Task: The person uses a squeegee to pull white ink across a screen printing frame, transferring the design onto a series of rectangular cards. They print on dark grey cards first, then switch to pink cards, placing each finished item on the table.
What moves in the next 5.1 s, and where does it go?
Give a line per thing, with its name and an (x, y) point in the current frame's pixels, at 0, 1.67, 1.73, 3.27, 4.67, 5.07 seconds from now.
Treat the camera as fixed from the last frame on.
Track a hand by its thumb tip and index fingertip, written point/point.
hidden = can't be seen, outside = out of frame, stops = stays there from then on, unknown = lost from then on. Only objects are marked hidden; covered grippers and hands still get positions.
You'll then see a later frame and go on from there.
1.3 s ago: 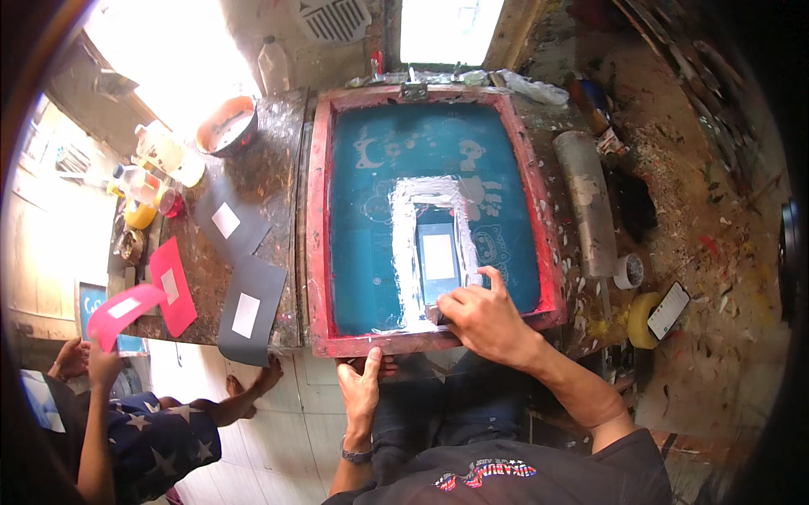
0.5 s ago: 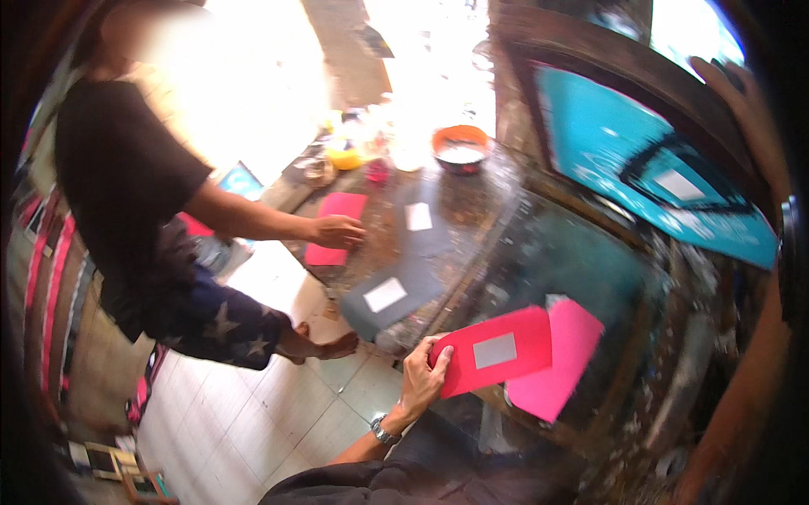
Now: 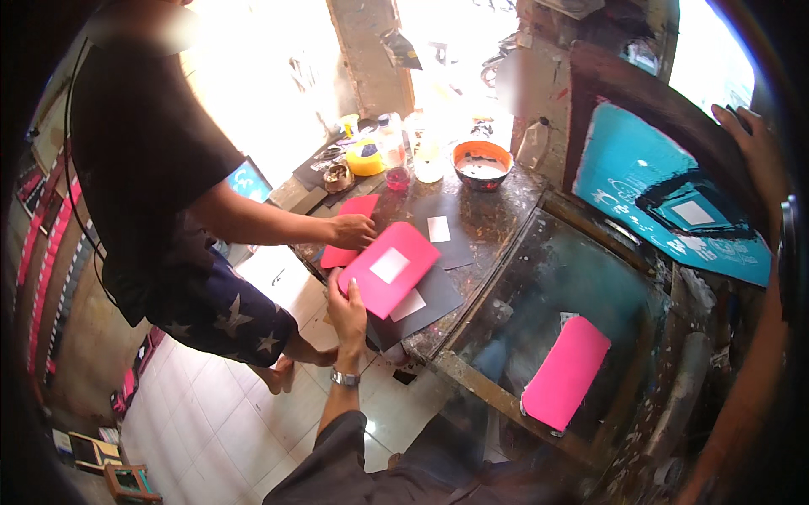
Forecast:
red wooden screen printing frame with blue mesh: (670, 189) (581, 340) (586, 341) (690, 222) (582, 334) (581, 337)
small dark squeegee: (741, 121) (544, 405) (549, 407) hidden (553, 397) (569, 371)
left hand: (352, 283)/(343, 275) (480, 405)/(472, 398) (481, 403)/(472, 392) (530, 419)/(555, 389) (481, 395)/(474, 398) (478, 397)/(473, 399)
right hand: (724, 115)/(747, 113) (551, 411)/(557, 402) (550, 415)/(560, 403) (731, 129)/(737, 120) (570, 396)/(566, 385) (581, 382)/(578, 367)

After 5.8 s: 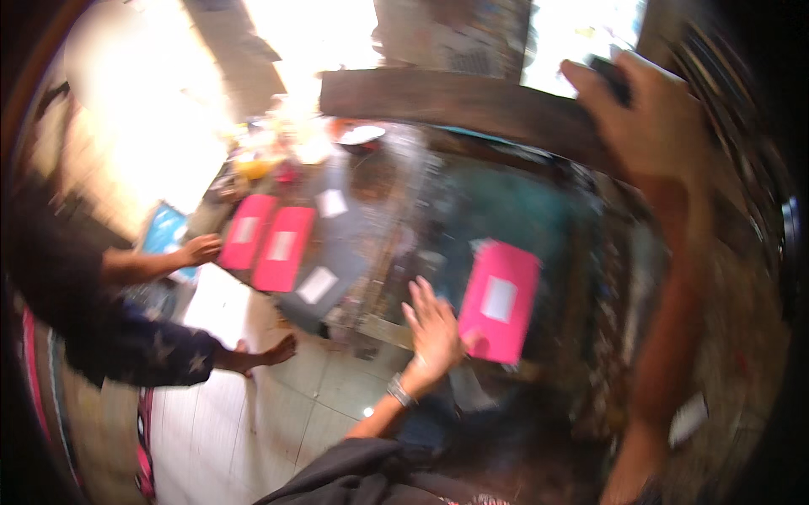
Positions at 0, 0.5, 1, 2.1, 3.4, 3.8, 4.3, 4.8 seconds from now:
red wooden screen printing frame with blue mesh: (506, 116) (535, 89) (497, 224) (505, 263) (520, 98) (541, 90) (545, 96) (548, 101)
small dark squeegee: (609, 78) (612, 8) (532, 255) (512, 245) hidden hidden hidden hidden
pink card: (498, 300) (356, 256) (394, 183) stops
pink card: hidden (479, 305) (479, 305) (479, 305) (479, 305) (495, 295) (384, 247) (372, 251)
left hand: (463, 323)/(438, 301) (315, 271)/(318, 265) (401, 303)/(379, 267) (408, 354)/(402, 348) (441, 329)/(427, 332) (461, 317)/(445, 311) (403, 296)/(393, 275) (480, 361)/(492, 324)
right hand: (551, 81)/(594, 89) outside/(609, 8) (515, 245)/(547, 239) (515, 257)/(517, 251) outside/(566, 6) outside/(607, 7) unknown

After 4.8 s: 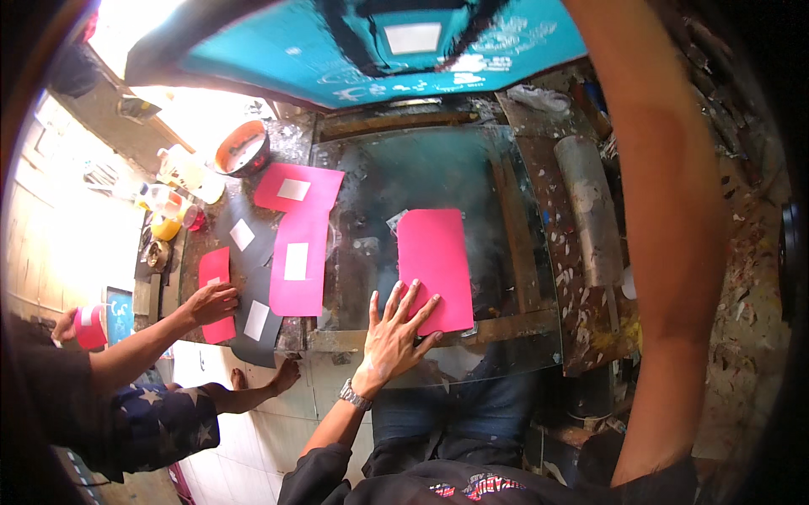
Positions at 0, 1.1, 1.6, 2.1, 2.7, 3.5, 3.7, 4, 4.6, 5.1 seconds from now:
red wooden screen printing frame with blue mesh: (386, 48) (425, 230) (426, 231) (376, 165) (320, 114) (431, 227) (421, 232) (427, 228) (417, 191) (410, 44)
small dark squeegee: hidden (428, 310) (430, 316) (414, 92) outside (424, 212) (427, 315) (423, 222) (432, 235) outside
pink card: (435, 269) (435, 269) (435, 269) (435, 269) (198, 309) (206, 283) stops
pink card: hidden hidden hidden hidden (409, 309) (409, 309) (409, 309) (409, 309) (409, 309) (352, 304)
left hand: (440, 335)/(436, 295) (379, 364)/(368, 362) (378, 356)/(372, 357) (419, 301)/(377, 288) (179, 333)/(159, 336) (365, 355)/(353, 345) (365, 362)/(350, 352) (366, 356)/(353, 347) (333, 320)/(288, 293) (315, 316)/(311, 308)
right hand: outside (443, 314)/(436, 304) (448, 323)/(434, 309) (372, 128)/(424, 79) (353, 5)/outside (434, 214)/(430, 208) (441, 309)/(436, 299) (430, 221)/(430, 214) (397, 243)/(449, 219) outside

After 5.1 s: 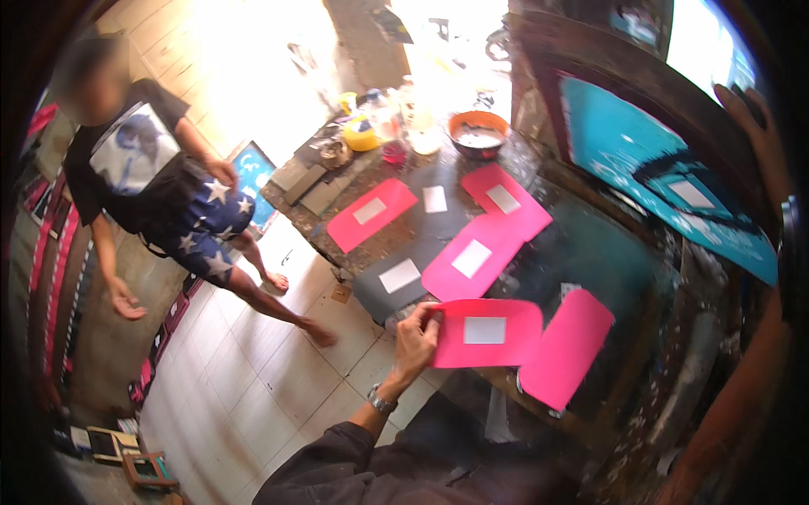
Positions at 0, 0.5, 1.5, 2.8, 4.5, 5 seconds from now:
red wooden screen printing frame with blue mesh: (657, 170) (654, 168) (654, 161) (566, 313) (664, 173) (679, 197)
small dark squeegee: (748, 106) hidden hidden (537, 377) hidden hidden
pink card: (485, 332) (376, 269) (381, 263) (402, 266) stops
pink card: (568, 348) (568, 348) (568, 348) hidden (374, 214) (363, 219)
left hand: (440, 318)/(440, 309) (333, 276)/(337, 271) (343, 271)/(337, 259) (460, 385)/(454, 376) (384, 241)/(377, 222) (515, 400)/(538, 375)
right hand: (732, 128)/(732, 98) (719, 149)/(729, 140) (713, 147)/(725, 142) (546, 387)/(545, 379) (723, 140)/(736, 138) (712, 111)/(722, 110)

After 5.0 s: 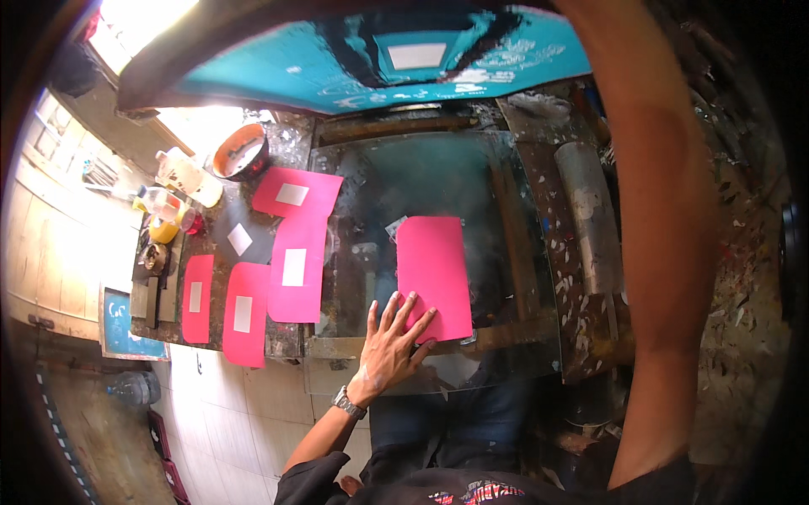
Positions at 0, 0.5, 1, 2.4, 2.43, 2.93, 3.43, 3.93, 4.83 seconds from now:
red wooden screen printing frame with blue mesh: (386, 57) (427, 232) (424, 234) (402, 50) (413, 36) (356, 88) (428, 231) (422, 235) (341, 97)
small dark squeegee: hidden (433, 299) (417, 222) outside outside outside (432, 258) (418, 219) outside
pink card: (434, 276) hidden hidden (395, 295) (386, 293) (230, 320) (238, 312) stops
pink card: hidden hidden hidden (445, 274) (445, 274) (445, 274) hidden hidden (406, 290)
left hand: (432, 342)/(433, 307) (366, 353)/(351, 346) (368, 363)/(372, 368) (371, 334)/(354, 328) (354, 334)/(340, 327) (234, 332)/(207, 320) (370, 357)/(362, 358) (372, 361)/(371, 366) (383, 328)/(362, 323)
right hand: outside (444, 308)/(440, 293) (415, 228)/(421, 222) outside outside outside (436, 267)/(434, 256) (426, 231)/(428, 225) outside

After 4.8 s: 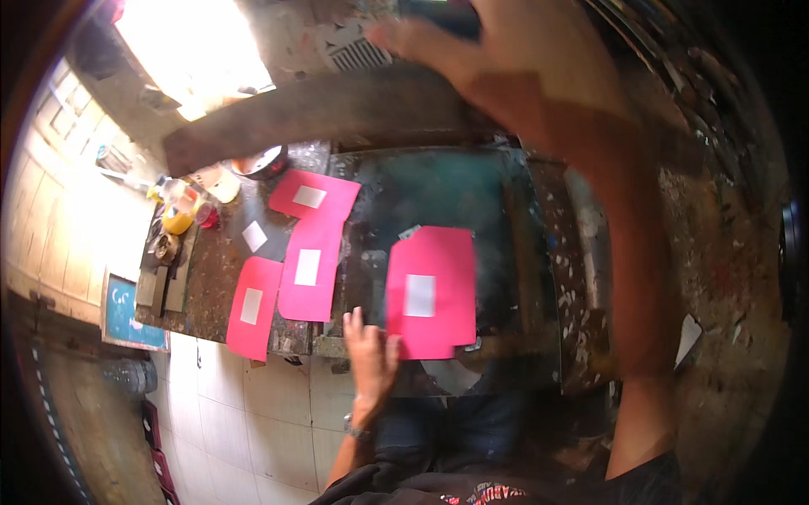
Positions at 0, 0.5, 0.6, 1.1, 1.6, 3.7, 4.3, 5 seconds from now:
red wooden screen printing frame with blue mesh: (392, 107) (354, 149) (398, 222) (445, 245) (438, 247) (419, 55) (434, 232) (441, 236)
small dark squeegee: (442, 18) (502, 69) (474, 251) (443, 283) (441, 313) hidden (442, 296) (454, 208)
pink card: (421, 297) (229, 260) (216, 273) stops
left hand: (396, 331)/(376, 324) (207, 300)/(189, 291) (332, 327)/(299, 303) (372, 360)/(374, 367) (371, 363)/(372, 368) (450, 349)/(448, 307) (374, 347)/(365, 337) (381, 358)/(386, 364)
right hand: (407, 18)/(477, 22) (440, 75)/(487, 62) (443, 251)/(465, 242) (454, 284)/(445, 274) (456, 309)/(447, 299) outside (451, 298)/(455, 282) (469, 219)/(463, 208)

